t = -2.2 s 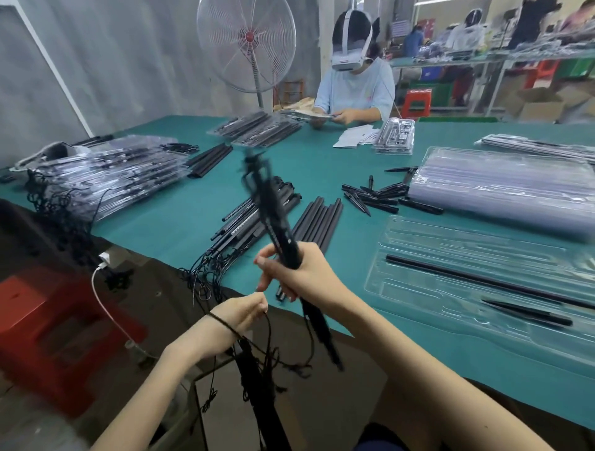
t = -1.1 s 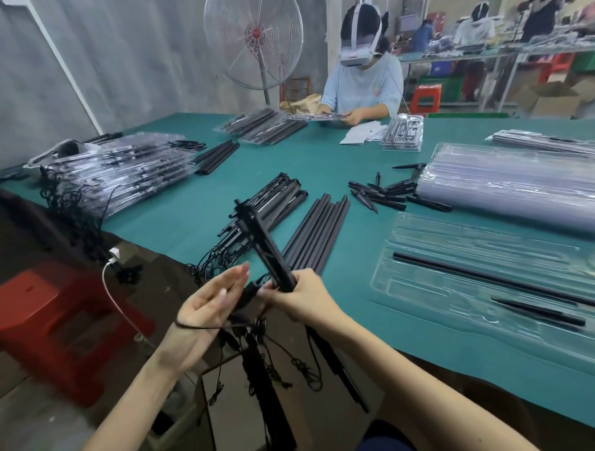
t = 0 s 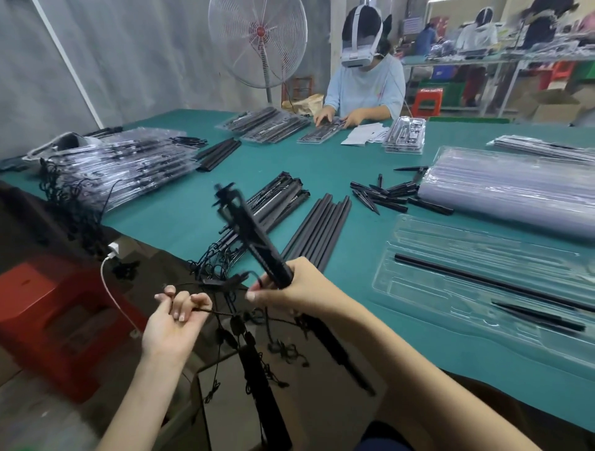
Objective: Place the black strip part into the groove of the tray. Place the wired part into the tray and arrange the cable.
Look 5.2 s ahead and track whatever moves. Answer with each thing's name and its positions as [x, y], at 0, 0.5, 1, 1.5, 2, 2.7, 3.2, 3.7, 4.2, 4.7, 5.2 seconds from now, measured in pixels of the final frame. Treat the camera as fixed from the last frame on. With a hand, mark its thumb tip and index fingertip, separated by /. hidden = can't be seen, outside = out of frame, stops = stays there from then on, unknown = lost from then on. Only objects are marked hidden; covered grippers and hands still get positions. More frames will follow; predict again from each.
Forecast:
black strip light bundle with cable: [286, 281] [311, 261] [391, 139] [515, 189] outside [523, 270] [525, 279] [505, 262] [491, 279] [495, 281] [494, 285]
left hand: [174, 292]/[169, 293] [166, 305]/[171, 322] [181, 307]/[190, 325] unknown
right hand: [248, 298]/[253, 300] [282, 259]/[291, 269] [346, 113]/[331, 147] unknown

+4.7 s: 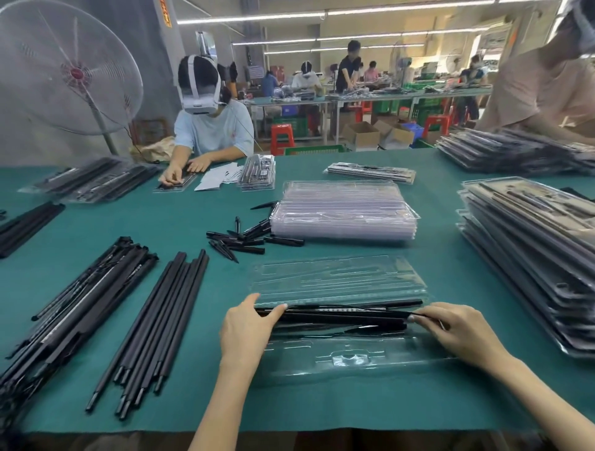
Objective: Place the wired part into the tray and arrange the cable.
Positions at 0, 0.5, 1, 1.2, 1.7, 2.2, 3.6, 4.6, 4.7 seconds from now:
black strip light bundle with cable: [331, 317] [331, 320] [328, 322] [327, 321] [329, 319] [335, 319] [344, 317] stops
left hand: [281, 301]/[252, 289] [270, 311]/[278, 300] [272, 322]/[282, 302] [290, 312]/[294, 286] [290, 319]/[298, 296] [343, 319]/[352, 297] [429, 435]/[423, 394] [321, 321]/[331, 311] [353, 329]/[361, 320]
right hand: [412, 318]/[414, 321] [414, 324]/[412, 323] [412, 323]/[409, 322] [415, 323]/[413, 322] [410, 310]/[427, 314] [409, 304]/[420, 305] [455, 300]/[446, 291] [451, 307]/[445, 301] [452, 305]/[445, 301]

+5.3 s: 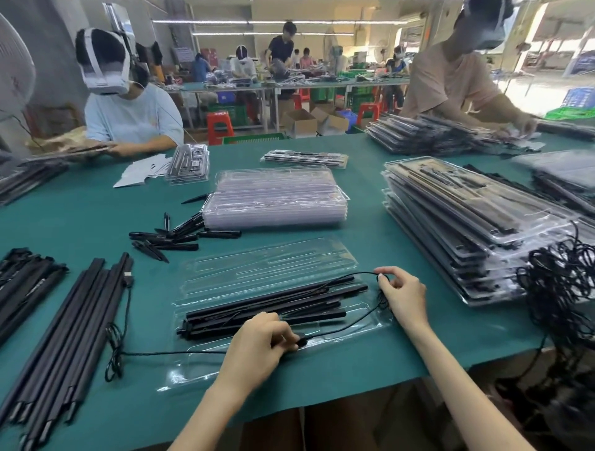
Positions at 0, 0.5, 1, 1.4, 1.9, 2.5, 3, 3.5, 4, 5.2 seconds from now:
left hand: [298, 342]/[296, 343] [278, 341]/[293, 343] [270, 332]/[281, 319] [273, 305]/[274, 278] [274, 304]/[275, 282] [282, 303]/[292, 285] [306, 325]/[294, 289] [306, 324]/[295, 288] [305, 313]/[294, 283] [297, 305]/[293, 281]
right hand: [381, 277]/[374, 275] [381, 279]/[373, 279] [370, 271]/[369, 271] [374, 280]/[371, 284] [390, 291]/[369, 281] [389, 306]/[378, 293] [366, 296]/[359, 291] [358, 299]/[355, 299] [348, 299]/[339, 297] [332, 325]/[333, 318]

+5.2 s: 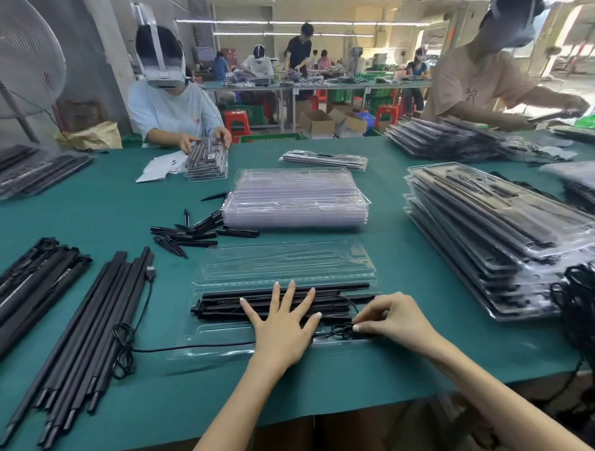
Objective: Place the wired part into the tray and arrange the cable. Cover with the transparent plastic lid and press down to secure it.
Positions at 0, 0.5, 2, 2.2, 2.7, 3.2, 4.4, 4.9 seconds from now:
clear plastic clamshell tray with lid: [288, 307] [288, 307] [280, 315] [280, 314] [284, 316] stops
left hand: [317, 309]/[313, 284] [351, 318]/[350, 288] [322, 348]/[317, 305] [292, 351]/[303, 326] [282, 313]/[281, 281] [240, 300]/[242, 273] [341, 293]/[339, 268] [341, 289]/[336, 263]
right hand: [352, 331]/[354, 324] [362, 325]/[372, 332] [338, 313]/[322, 291] [337, 319]/[320, 292] [340, 311]/[329, 280] [342, 309]/[336, 277] [383, 287]/[382, 270] [388, 326]/[391, 313]

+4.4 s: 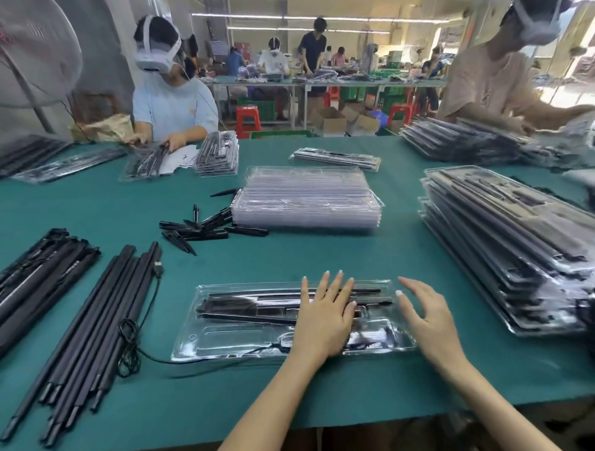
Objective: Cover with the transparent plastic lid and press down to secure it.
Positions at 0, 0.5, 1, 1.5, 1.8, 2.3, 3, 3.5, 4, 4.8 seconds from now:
left hand: [352, 299]/[350, 273] [352, 295]/[347, 267] [349, 295]/[343, 269] [304, 281]/[306, 254] [296, 288]/[302, 265] [256, 286]/[262, 270] [285, 301]/[288, 273] [298, 327]/[288, 276] [301, 324]/[293, 276] [390, 323]/[372, 274]
right hand: [396, 295]/[395, 277] [400, 336]/[403, 322] [389, 320]/[395, 335] [390, 319]/[398, 335] [386, 318]/[394, 335] [390, 324]/[397, 336] [280, 331]/[300, 271] [296, 331]/[303, 274] [295, 328]/[297, 275] [391, 328]/[411, 281]

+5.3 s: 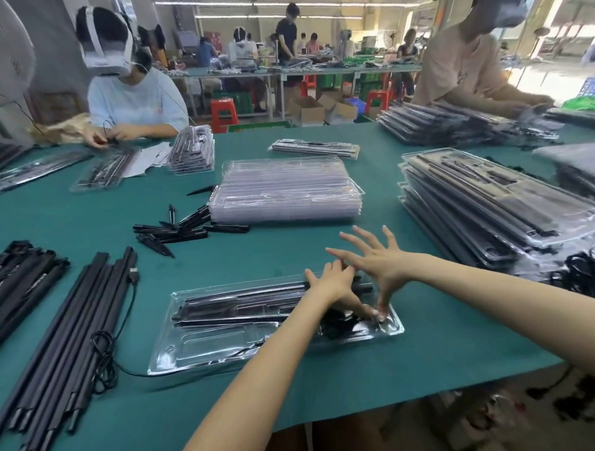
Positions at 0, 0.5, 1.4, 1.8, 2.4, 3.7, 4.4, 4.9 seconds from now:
black strip light bundle with cable: [271, 305] [271, 305] [271, 305] [271, 305] [271, 305] [271, 305] [250, 293] [248, 322]
clear plastic clamshell tray with lid: [275, 321] [272, 325] [287, 316] [291, 317] [288, 320] [285, 315] [259, 309] [261, 330]
left hand: [377, 314]/[354, 259] [381, 314]/[359, 264] [163, 314]/[162, 282] [165, 330]/[163, 302] [179, 339]/[171, 296] [174, 345]/[159, 340] [140, 339]/[163, 324] [226, 361]/[236, 337]
right hand: [378, 321]/[329, 245] [373, 306]/[343, 246] [171, 333]/[179, 282] [163, 351]/[170, 293] [174, 345]/[130, 299] [231, 385]/[218, 393] [259, 338]/[255, 331] [268, 355]/[267, 339]

